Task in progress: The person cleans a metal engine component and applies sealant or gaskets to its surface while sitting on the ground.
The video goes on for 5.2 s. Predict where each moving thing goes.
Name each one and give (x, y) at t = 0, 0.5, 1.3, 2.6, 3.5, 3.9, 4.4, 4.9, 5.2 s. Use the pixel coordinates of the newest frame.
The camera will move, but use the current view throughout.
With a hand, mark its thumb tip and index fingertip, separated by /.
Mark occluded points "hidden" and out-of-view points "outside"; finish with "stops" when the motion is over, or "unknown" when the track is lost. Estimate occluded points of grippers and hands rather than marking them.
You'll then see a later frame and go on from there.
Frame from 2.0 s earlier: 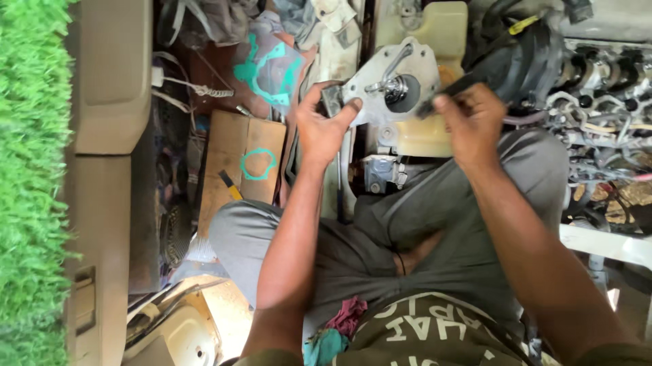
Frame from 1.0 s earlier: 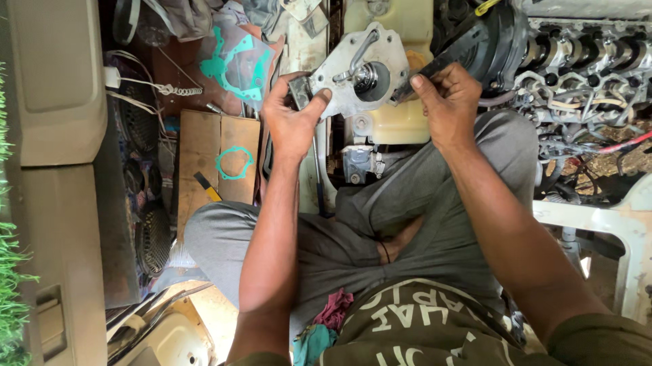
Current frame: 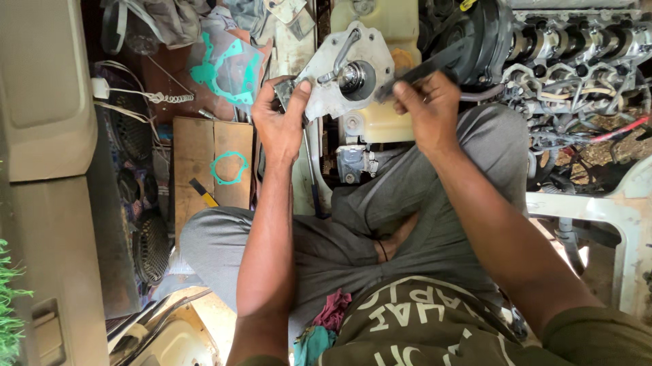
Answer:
flat dark hacksaw blade: (426, 69) (423, 71) (446, 63) (426, 49) (422, 57) (419, 65) (412, 74) (408, 83) (366, 140)
right hand: (401, 82)/(407, 81) (399, 86)/(405, 85) (408, 77)/(420, 63) (397, 74)/(409, 50) (391, 84)/(401, 75) (393, 98)/(397, 91) (383, 94)/(384, 94) (380, 96)/(387, 90) (363, 155)/(359, 147)

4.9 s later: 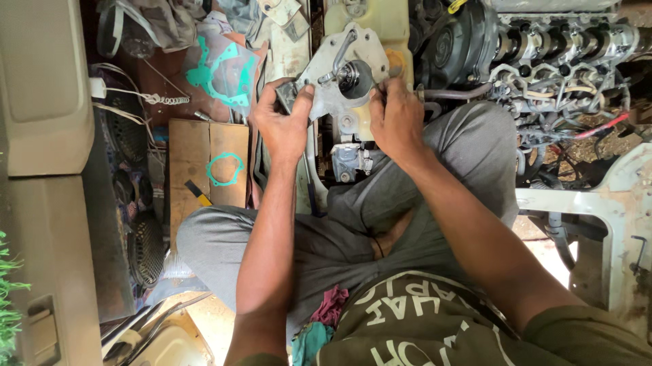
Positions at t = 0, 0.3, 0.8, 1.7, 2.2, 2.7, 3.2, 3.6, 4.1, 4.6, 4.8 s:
silver metal engine housing: (342, 73) (342, 70) (341, 72) (327, 75) (315, 92) (312, 85) (310, 85) (311, 84) (317, 71) (316, 69) (313, 68)
flat dark hacksaw blade: (401, 81) (361, 138) (382, 103) (386, 48) (331, 32) (324, 42) (327, 40) (328, 45) (344, 57) (333, 63) (327, 64)
left hand: (309, 90)/(295, 82) (307, 87)/(294, 82) (305, 89)/(292, 84) (271, 85)/(288, 98) (267, 86)/(284, 100) (267, 85)/(284, 99) (269, 85)/(284, 99) (269, 84)/(283, 99) (267, 86)/(283, 95) stops
right hand: (374, 94)/(381, 88) (358, 153)/(355, 145) (373, 102)/(377, 90) (357, 69)/(356, 56) (308, 56)/(316, 56) (307, 64)/(314, 62) (308, 65)/(325, 68) (305, 73)/(316, 71) (324, 76)/(338, 81) (314, 85)/(326, 89) (313, 83)/(323, 84)

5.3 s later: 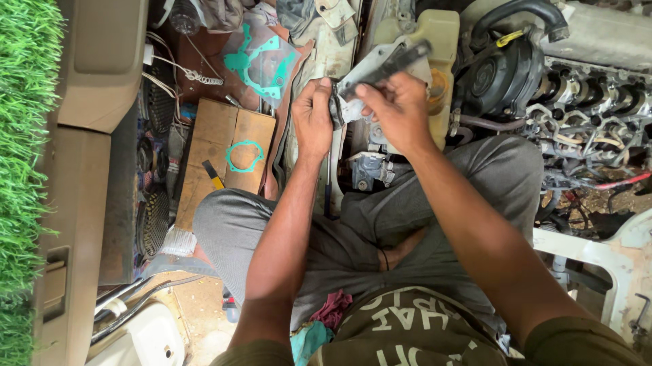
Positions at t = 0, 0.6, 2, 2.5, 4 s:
silver metal engine housing: (373, 71) (384, 80) (384, 86) (383, 85) (382, 76)
flat dark hacksaw blade: (385, 71) (392, 110) (408, 104) (397, 111) (355, 100)
right hand: (361, 89)/(368, 91) (395, 136)/(394, 95) (397, 117)/(387, 103) (386, 121)/(379, 105) (356, 132)/(350, 104)

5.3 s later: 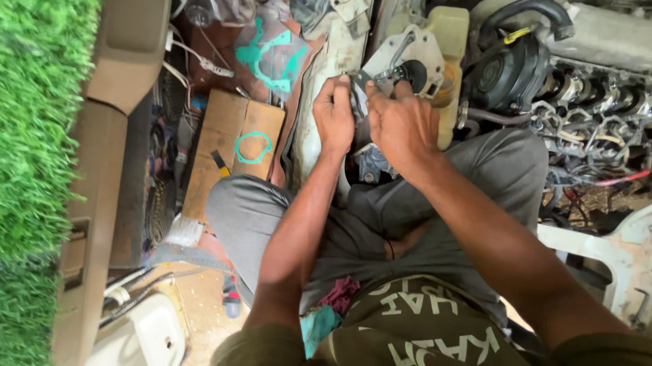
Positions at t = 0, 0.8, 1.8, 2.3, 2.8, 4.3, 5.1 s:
silver metal engine housing: (399, 69) (389, 68) (392, 69) (394, 71) (388, 69) (394, 76) (388, 82)
flat dark hacksaw blade: (365, 83) (370, 107) (364, 91) (363, 89) (383, 81) (417, 188) (431, 27)
right hand: (374, 110)/(370, 89) (367, 116)/(361, 93) (370, 122)/(360, 96) (366, 114)/(356, 88) (367, 89)/(373, 76) (422, 183)/(407, 168) (401, 51)/(408, 47)

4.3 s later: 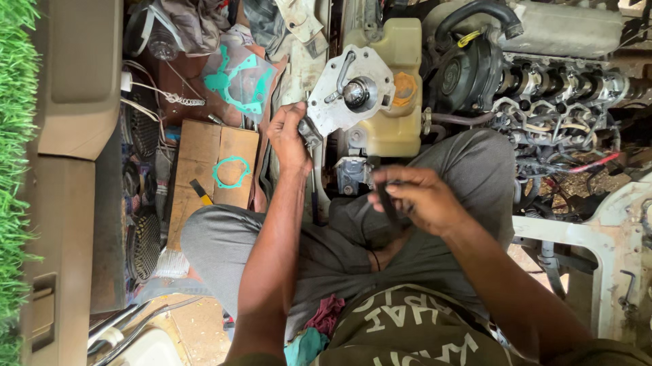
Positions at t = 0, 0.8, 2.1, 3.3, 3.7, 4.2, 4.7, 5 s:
silver metal engine housing: (346, 91) (340, 98) (338, 95) (210, 117) (210, 129) (231, 131) (215, 149) (230, 121)
flat dark hacksaw blade: (385, 198) (368, 42) (449, 107) hidden hidden hidden hidden hidden
teal and pink rag: (316, 329) (316, 329) (316, 329) (316, 329) (318, 319) (325, 260) (253, 138) (233, 126)
left hand: (298, 108)/(304, 110) (304, 107)/(308, 110) (300, 119)/(296, 107) (177, 160)/(169, 146) (178, 181)/(165, 156) (200, 179)/(186, 162) (210, 177)/(196, 162) (202, 178)/(194, 160)
right hand: (389, 192)/(373, 179) (344, 69)/(350, 64) (443, 118)/(439, 109) (291, 271)/(293, 263) (328, 337)/(327, 325) (332, 271)/(334, 261) (232, 183)/(224, 158) (234, 203)/(210, 176)

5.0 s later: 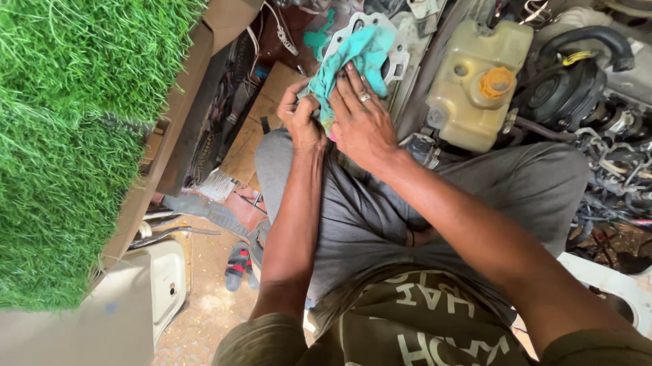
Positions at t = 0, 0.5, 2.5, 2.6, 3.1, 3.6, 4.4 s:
silver metal engine housing: (359, 59) (351, 62) (367, 74) (361, 67) (347, 63) (339, 63) (350, 71)
teal and pink rag: (351, 69) (394, 98) (426, 72) (454, 78) (380, 100) (346, 125) (396, 110)
right hand: (338, 124)/(334, 89) (405, 104)/(397, 83) (463, 18)/(475, 20) (468, 38)/(477, 40) (395, 53)/(402, 54) (345, 98)/(359, 100) (390, 72)/(397, 68)

